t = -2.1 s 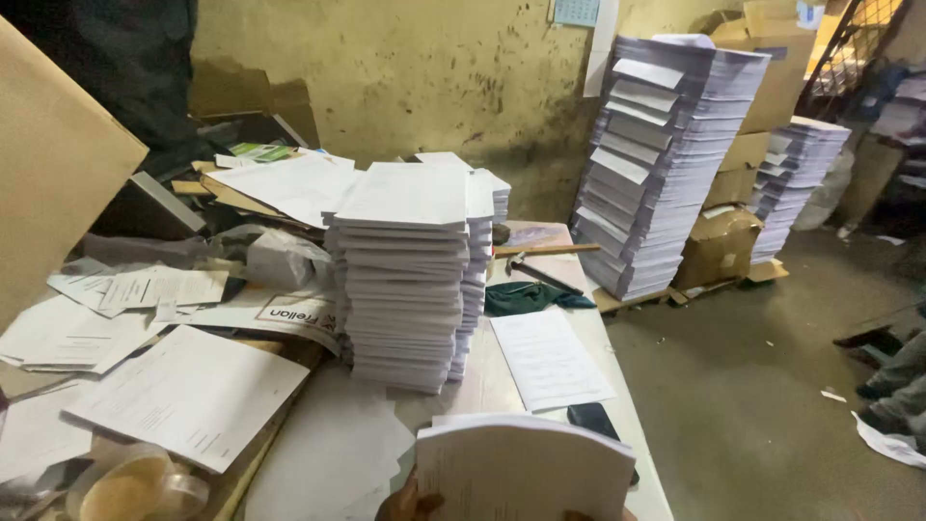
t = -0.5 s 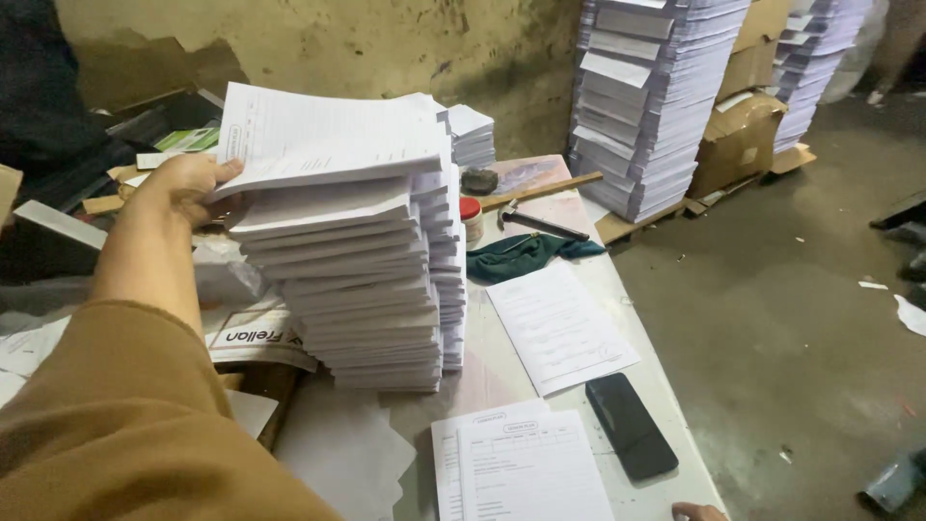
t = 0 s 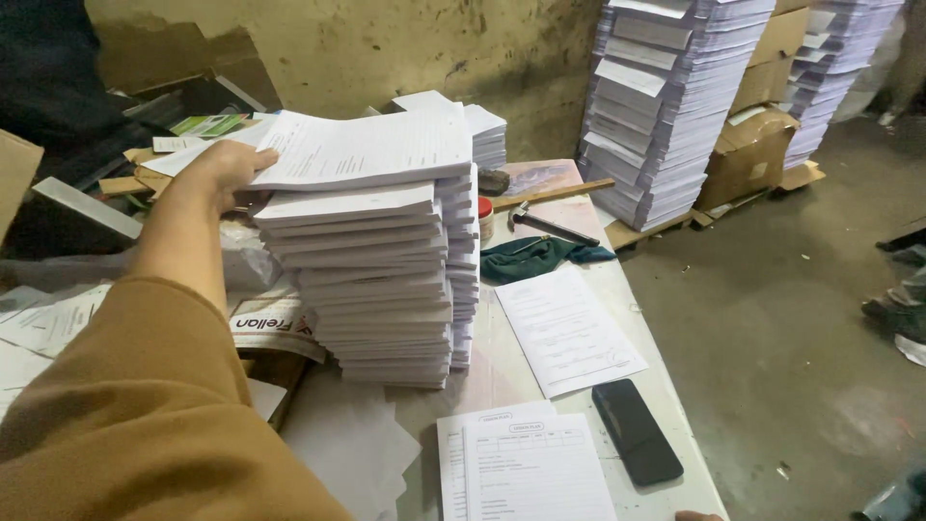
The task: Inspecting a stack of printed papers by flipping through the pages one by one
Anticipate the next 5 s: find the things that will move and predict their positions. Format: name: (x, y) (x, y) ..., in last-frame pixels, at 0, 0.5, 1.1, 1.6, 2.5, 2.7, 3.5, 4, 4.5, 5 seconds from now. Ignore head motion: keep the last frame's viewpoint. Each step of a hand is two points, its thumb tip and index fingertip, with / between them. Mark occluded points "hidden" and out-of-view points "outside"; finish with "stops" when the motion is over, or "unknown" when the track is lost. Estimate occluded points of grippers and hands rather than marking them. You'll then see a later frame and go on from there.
bundle of printed forms: (362, 148) (352, 155) (356, 190) stops
stack of printed forms: (535, 470) (535, 470) (535, 470) outside (553, 503) outside outside (516, 514) stops
left hand: (282, 153)/(272, 161) (247, 143)/(242, 174) (509, 470)/(511, 432) outside outside outside outside outside outside outside/(457, 503)

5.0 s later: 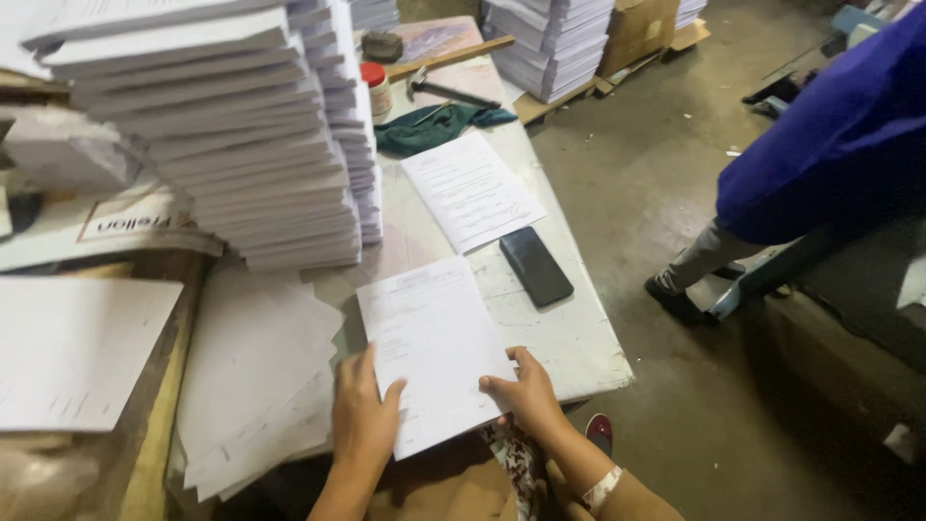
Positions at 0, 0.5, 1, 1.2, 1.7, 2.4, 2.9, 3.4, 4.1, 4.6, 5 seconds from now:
stack of printed forms: (434, 355) (415, 339) (402, 332) (387, 327) (395, 333) (387, 330) (384, 326) (378, 323) (389, 327) (394, 328) (397, 328)
left hand: (400, 382)/(369, 342) (456, 329)/(454, 313) (449, 330)/(452, 321) (447, 327)/(447, 316) (440, 323)/(441, 309) (451, 343)/(399, 280) (452, 344)/(402, 281) (448, 337)/(401, 281) (444, 334)/(411, 289) (432, 330)/(368, 285) (449, 331)/(437, 332)
right hand: (480, 379)/(494, 366) (476, 370)/(488, 365) (493, 394)/(525, 410) (464, 399)/(492, 411) (485, 398)/(512, 408) (508, 423)/(506, 429) (504, 413)/(497, 422) (489, 420)/(488, 421) (514, 411)/(501, 421) (491, 400)/(515, 415) (483, 411)/(501, 424)

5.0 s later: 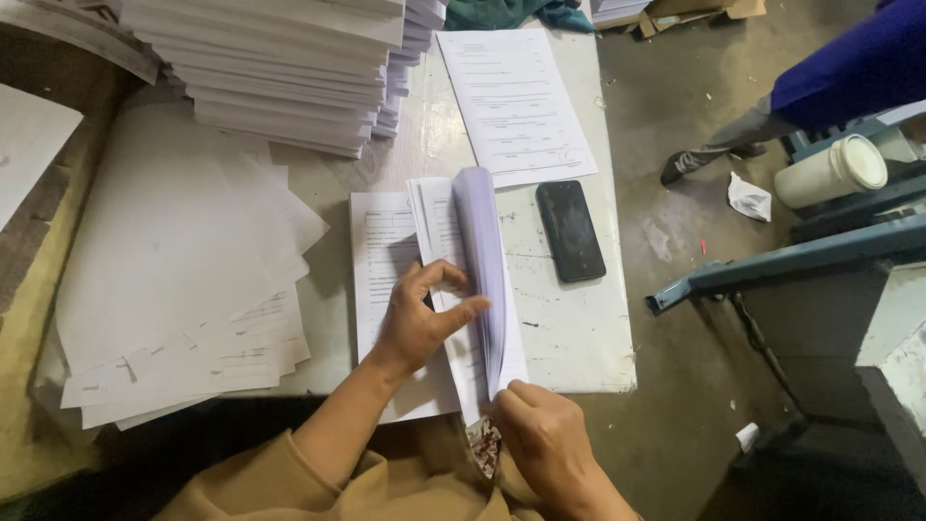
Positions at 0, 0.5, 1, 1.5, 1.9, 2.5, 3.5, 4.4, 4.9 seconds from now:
left hand: (488, 306)/(466, 297) (493, 314)/(461, 298) (489, 307)/(458, 297) (463, 295)/(471, 282) (459, 293)/(477, 282) (492, 315)/(461, 292) (457, 297)/(473, 273) (491, 310)/(461, 290) (468, 296)/(456, 283)

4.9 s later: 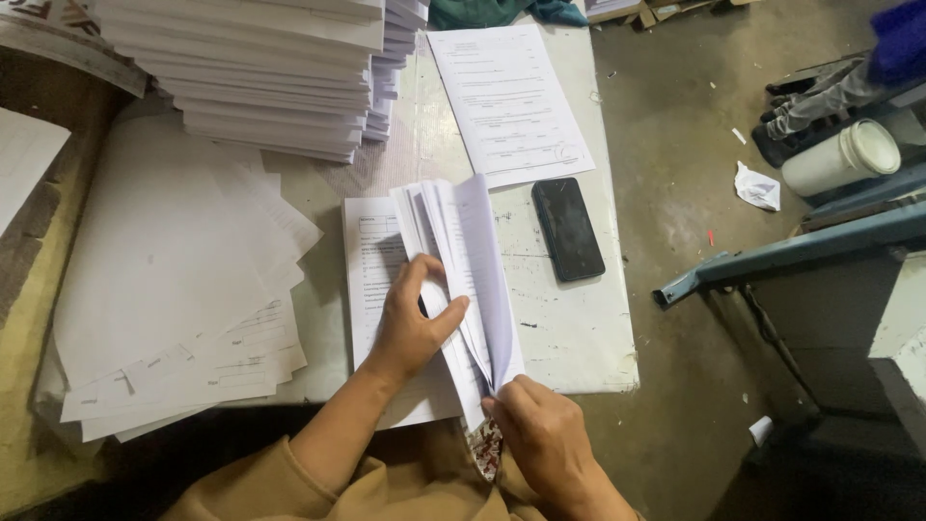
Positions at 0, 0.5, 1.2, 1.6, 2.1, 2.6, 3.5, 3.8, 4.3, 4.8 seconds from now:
stack of printed forms: (437, 308) (441, 308) (441, 309) (441, 309) (442, 308) (442, 306) (440, 303) (442, 298) stops
left hand: (461, 299)/(448, 287) (481, 303)/(466, 298) (486, 311)/(456, 301) (464, 299)/(454, 303) (483, 304)/(461, 296) (487, 308)/(456, 296) (466, 294)/(469, 289) (493, 316)/(455, 294) stops
right hand: (489, 399)/(514, 418) (490, 398)/(514, 423) (487, 399)/(511, 422) (497, 399)/(523, 402) (488, 399)/(506, 421) (488, 397)/(501, 418) (486, 393)/(508, 416) (481, 399)/(508, 417) (468, 401)/(515, 415) (482, 391)/(511, 412)

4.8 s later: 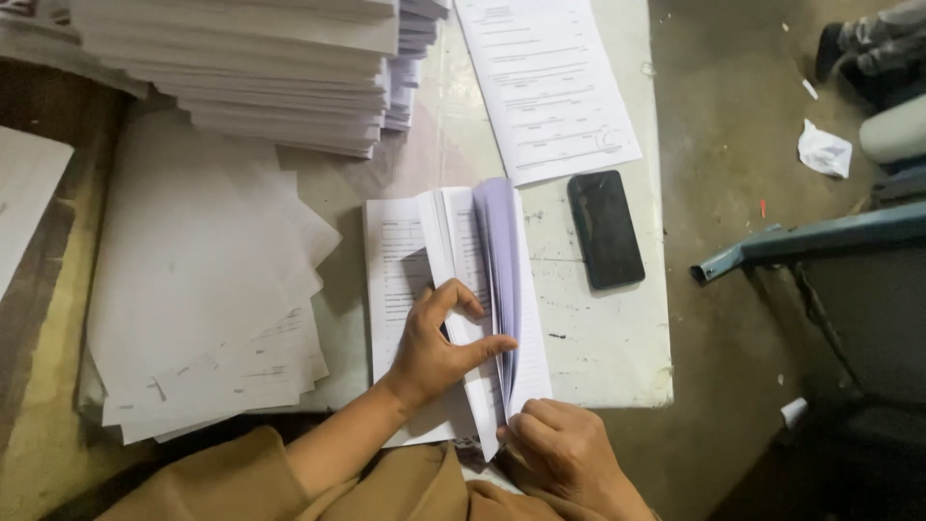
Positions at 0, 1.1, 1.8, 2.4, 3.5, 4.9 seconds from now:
left hand: (513, 346)/(480, 318) (490, 331)/(466, 321) (515, 351)/(486, 320) (507, 342)/(480, 319) (513, 355)/(483, 325) (478, 329)/(489, 294)
right hand: (501, 426)/(532, 450) (503, 428)/(531, 452) (505, 422)/(531, 449) (501, 422)/(529, 446) (516, 438)/(519, 453) (514, 427)/(534, 444)

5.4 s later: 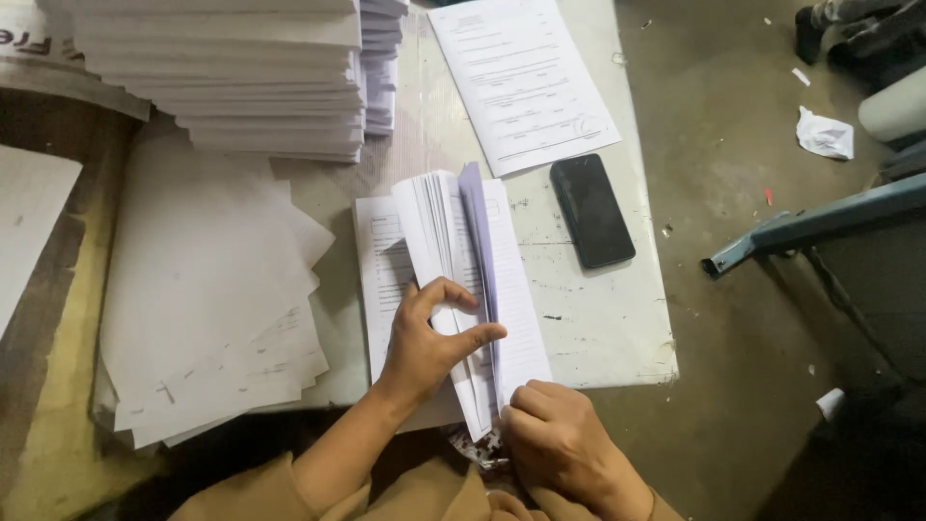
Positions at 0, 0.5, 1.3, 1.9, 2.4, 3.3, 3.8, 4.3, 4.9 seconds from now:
sheaf of printed forms: hidden hidden hidden (400, 313) (275, 329) (267, 332) stops
left hand: (501, 333)/(474, 311) (501, 331)/(468, 315) (491, 323)/(469, 316) (401, 328)/(398, 315) (185, 367)/(169, 340) (368, 377)/(348, 320) (434, 387)/(424, 317) (443, 211)/(430, 167) (491, 289)/(496, 249)
right hand: (505, 410)/(518, 436) (504, 414)/(508, 433) (507, 408)/(523, 436) (542, 395)/(550, 403) (545, 395)/(553, 388) (537, 400)/(550, 383) (526, 399)/(543, 378) (528, 412)/(545, 362) (515, 408)/(540, 371)

